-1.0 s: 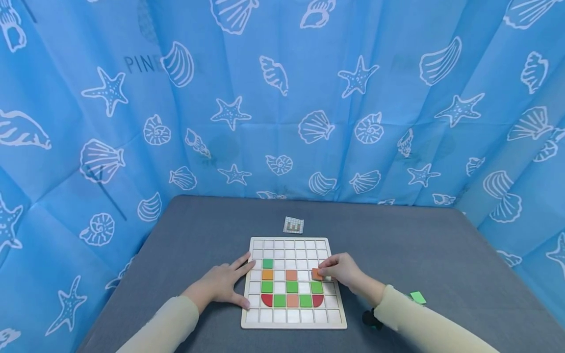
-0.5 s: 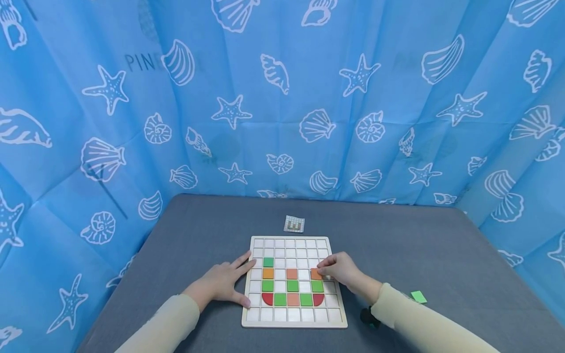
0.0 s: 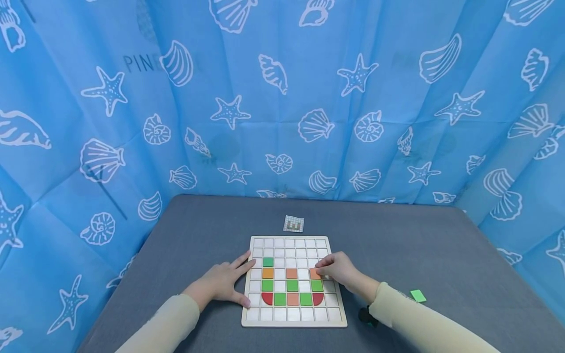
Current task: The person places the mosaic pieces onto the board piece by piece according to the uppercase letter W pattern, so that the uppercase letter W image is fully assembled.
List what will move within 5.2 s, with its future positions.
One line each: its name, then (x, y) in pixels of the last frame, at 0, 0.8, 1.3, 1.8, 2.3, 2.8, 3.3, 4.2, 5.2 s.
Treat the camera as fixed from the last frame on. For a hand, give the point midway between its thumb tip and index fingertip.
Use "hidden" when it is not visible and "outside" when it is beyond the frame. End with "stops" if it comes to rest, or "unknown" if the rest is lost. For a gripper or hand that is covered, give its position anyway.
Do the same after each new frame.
green square mosaic tile: (418, 296) (418, 296) (418, 296) (418, 296) (419, 298) (419, 295) (410, 282) (374, 260) (345, 254)
right hand: (321, 271) (349, 260) (399, 273) (424, 294) (427, 299) (426, 298) (415, 284) (378, 259) (352, 253)

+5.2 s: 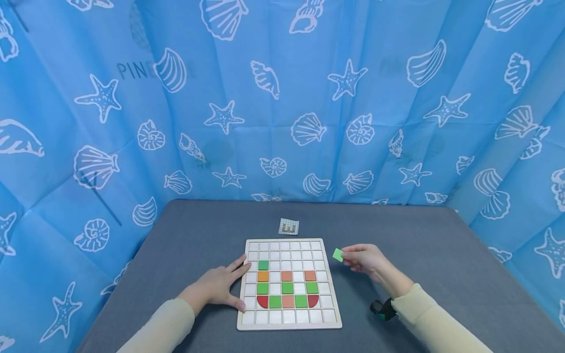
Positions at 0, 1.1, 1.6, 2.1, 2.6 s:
green square mosaic tile: (339, 255) (311, 263) stops
right hand: (346, 254) (317, 259) (318, 259) (368, 234) (382, 240)

